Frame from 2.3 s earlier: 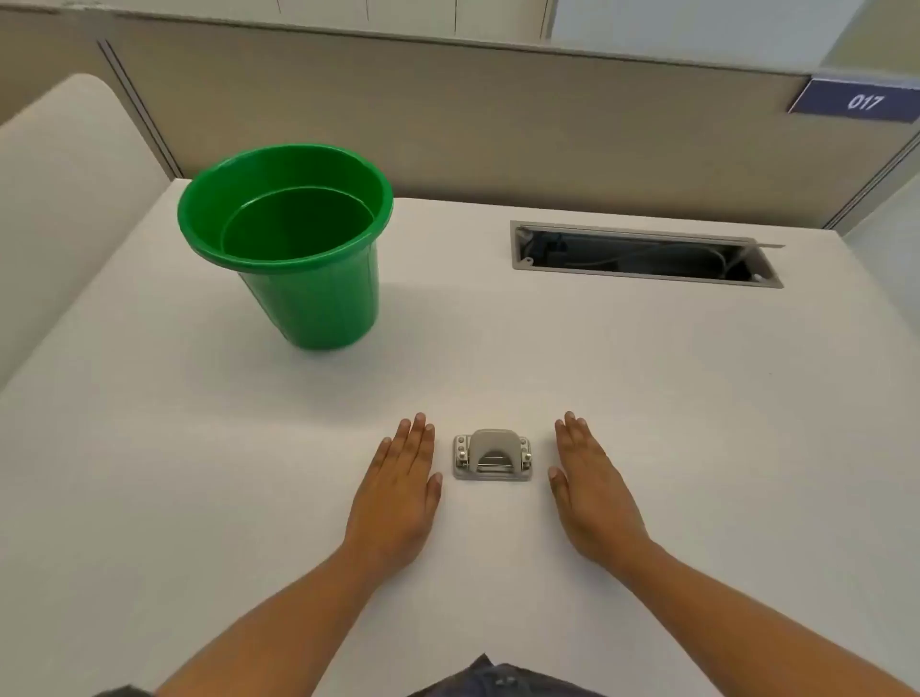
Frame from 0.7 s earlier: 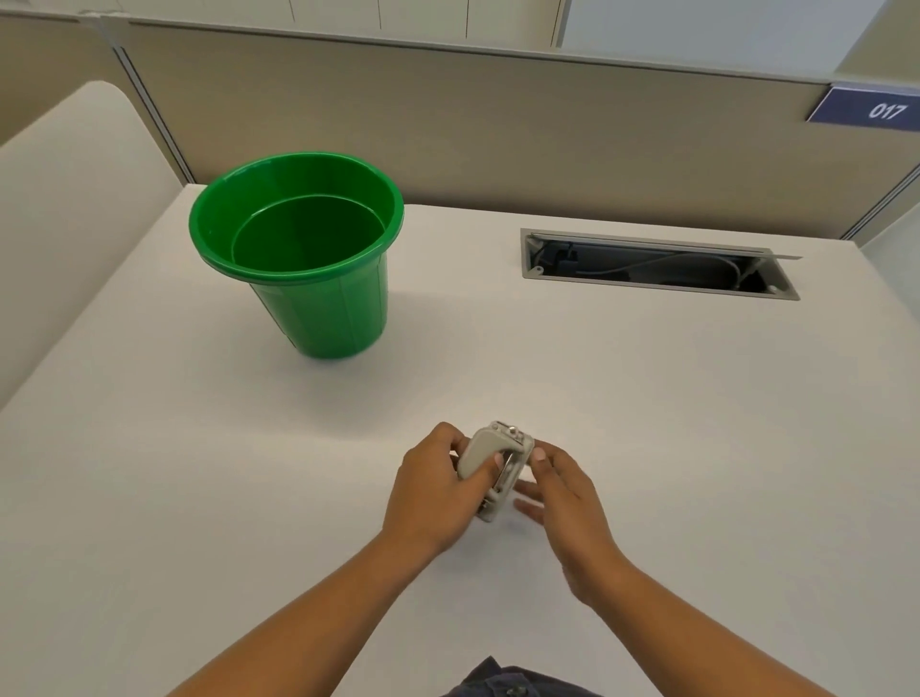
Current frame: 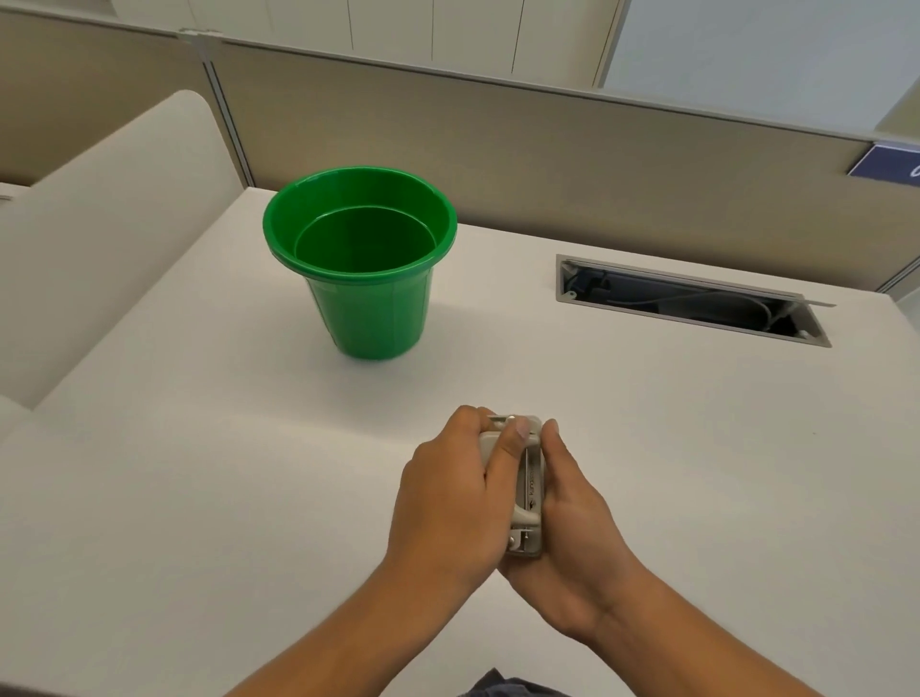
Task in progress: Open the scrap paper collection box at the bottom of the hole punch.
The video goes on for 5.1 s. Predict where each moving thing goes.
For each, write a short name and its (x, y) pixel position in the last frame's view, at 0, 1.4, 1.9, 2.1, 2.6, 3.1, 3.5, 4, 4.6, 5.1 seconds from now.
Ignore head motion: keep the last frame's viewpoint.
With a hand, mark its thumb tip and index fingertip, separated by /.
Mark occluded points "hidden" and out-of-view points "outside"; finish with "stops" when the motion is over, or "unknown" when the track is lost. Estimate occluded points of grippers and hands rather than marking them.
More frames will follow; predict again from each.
grey hole punch: (517, 486) (534, 472) (531, 465) (528, 470) (535, 469) (526, 448) (531, 444) (529, 444) (527, 442) (545, 458)
left hand: (520, 415)/(511, 436) (530, 392)/(525, 433) (517, 381)/(522, 428) (513, 382)/(517, 434) (528, 378)/(525, 430) (517, 358)/(511, 411) (522, 359)/(517, 412) (519, 356)/(514, 411) (512, 352)/(508, 406) (535, 366)/(533, 417)
right hand: (543, 424)/(476, 425) (559, 413)/(498, 406) (558, 409)/(493, 409) (557, 410)/(488, 416) (559, 414)/(499, 413) (515, 453)/(476, 414) (480, 516)/(482, 429) (486, 520)/(481, 421) (511, 443)/(470, 406) (568, 401)/(516, 399)

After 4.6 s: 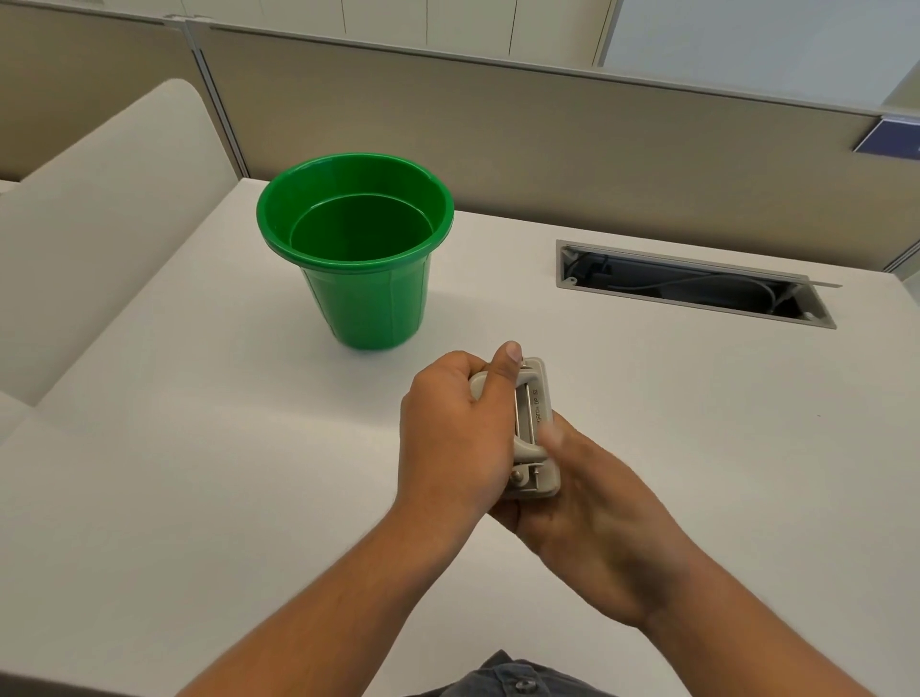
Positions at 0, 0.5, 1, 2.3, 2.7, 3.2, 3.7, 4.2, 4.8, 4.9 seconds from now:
grey hole punch: (526, 428) (545, 443) (544, 444) (527, 435) (527, 436) (539, 438) (529, 434) (499, 429) (463, 425) (460, 426)
clear plastic collection tray: hidden hidden hidden hidden hidden hidden hidden (547, 443) (532, 435) (529, 434)
left hand: (510, 338)/(508, 392) (534, 351)/(533, 403) (535, 354)/(528, 405) (519, 344)/(510, 400) (521, 345)/(511, 398) (536, 351)/(526, 402) (540, 350)/(512, 399) (546, 368)/(521, 385) (491, 372)/(491, 389) (479, 374)/(481, 382)
right hand: (509, 429)/(469, 393) (568, 386)/(515, 385) (572, 387)/(513, 384) (540, 459)/(478, 406) (528, 503)/(470, 406) (560, 385)/(497, 388) (560, 388)/(495, 385) (564, 385)/(502, 377) (567, 383)/(495, 380) (565, 384)/(491, 381)

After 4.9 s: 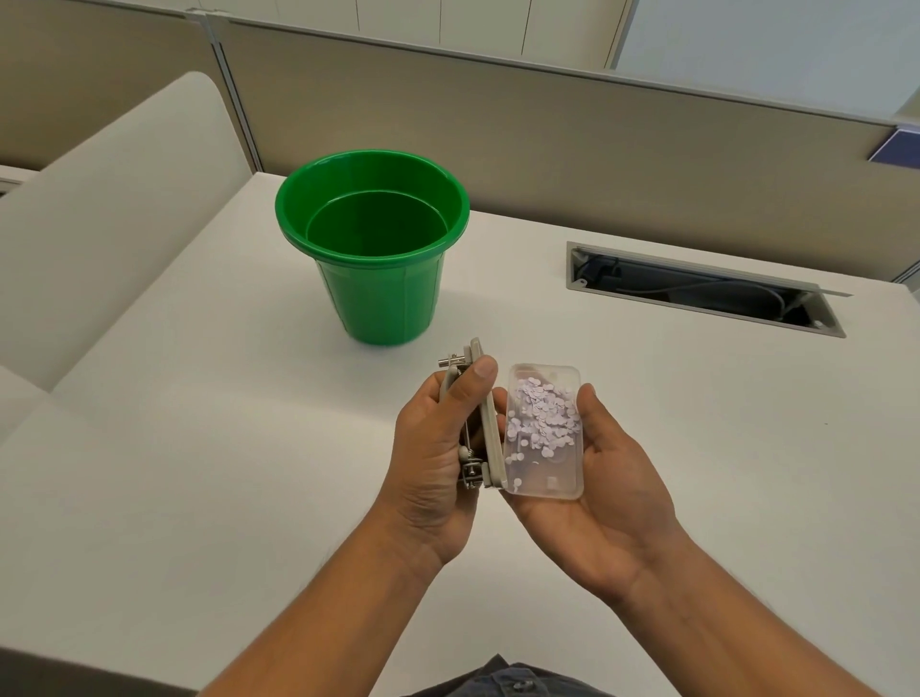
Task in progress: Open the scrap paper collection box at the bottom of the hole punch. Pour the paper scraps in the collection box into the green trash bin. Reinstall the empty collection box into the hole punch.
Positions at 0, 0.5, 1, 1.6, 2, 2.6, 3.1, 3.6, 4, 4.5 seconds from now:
grey hole punch: (479, 420) (425, 402) (359, 361) hidden hidden (324, 347) (335, 354) (345, 361) (376, 372) (499, 443)
clear plastic collection tray: (543, 431) (516, 408) (485, 299) (380, 178) (396, 197) (353, 201) (340, 148) (387, 148) (483, 257) (542, 456)
white paper scraps: (542, 417) (519, 396) (489, 292) (382, 219) (361, 260) (361, 260) (361, 260) (361, 260) hidden hidden
left hand: (500, 369)/(499, 378) (416, 361)/(441, 348) (324, 330)/(374, 322) unknown
right hand: (581, 382)/(506, 377) (552, 363)/(480, 356) (513, 263)/(456, 263) (358, 160)/(373, 187) (362, 168)/(371, 191) (343, 200)/(351, 199) (336, 142)/(333, 158) (388, 101)/(364, 127) (513, 209)/(453, 207) (558, 412)/(503, 403)

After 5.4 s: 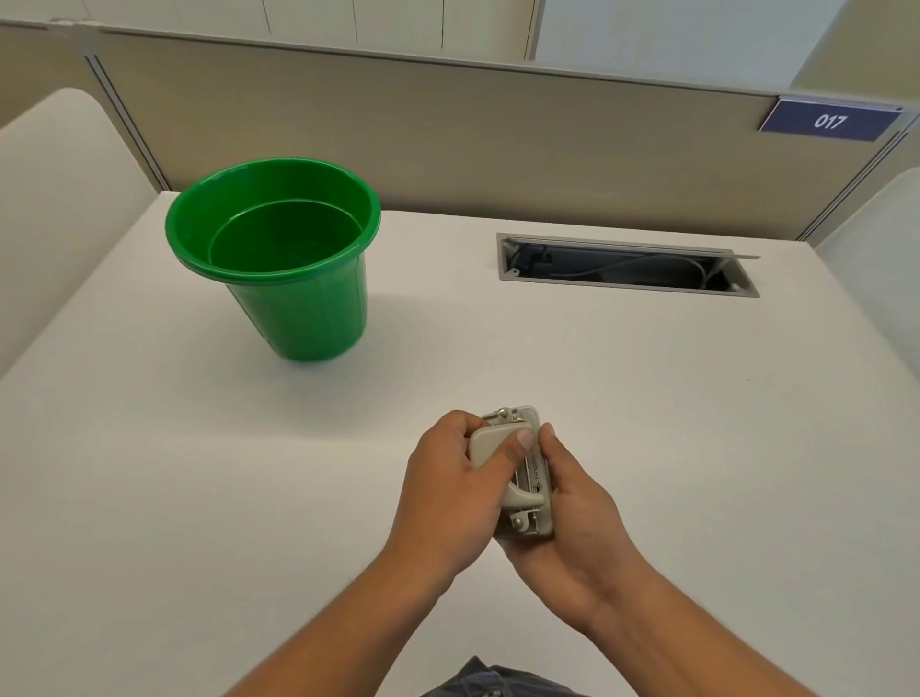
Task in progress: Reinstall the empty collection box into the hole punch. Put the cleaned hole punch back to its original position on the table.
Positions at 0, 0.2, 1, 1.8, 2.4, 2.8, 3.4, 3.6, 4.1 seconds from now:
grey hole punch: (517, 474) (513, 474) (492, 472) (495, 484) (497, 482) (508, 462) (488, 492) (491, 500) (498, 503)
left hand: (528, 427)/(504, 444) (523, 428)/(503, 443) (463, 449)/(484, 439) (475, 446)/(485, 437) (477, 435)/(490, 439) (459, 455)/(467, 454) (446, 470)/(451, 460) (454, 476)/(455, 472) (458, 475)/(460, 475)
right hand: (540, 428)/(488, 426) (529, 430)/(481, 429) (511, 448)/(490, 449) (513, 460)/(496, 475) (510, 465)/(489, 469) (521, 482)/(501, 455) (534, 459)/(513, 463) (529, 467)/(512, 477) (535, 478)/(516, 481)

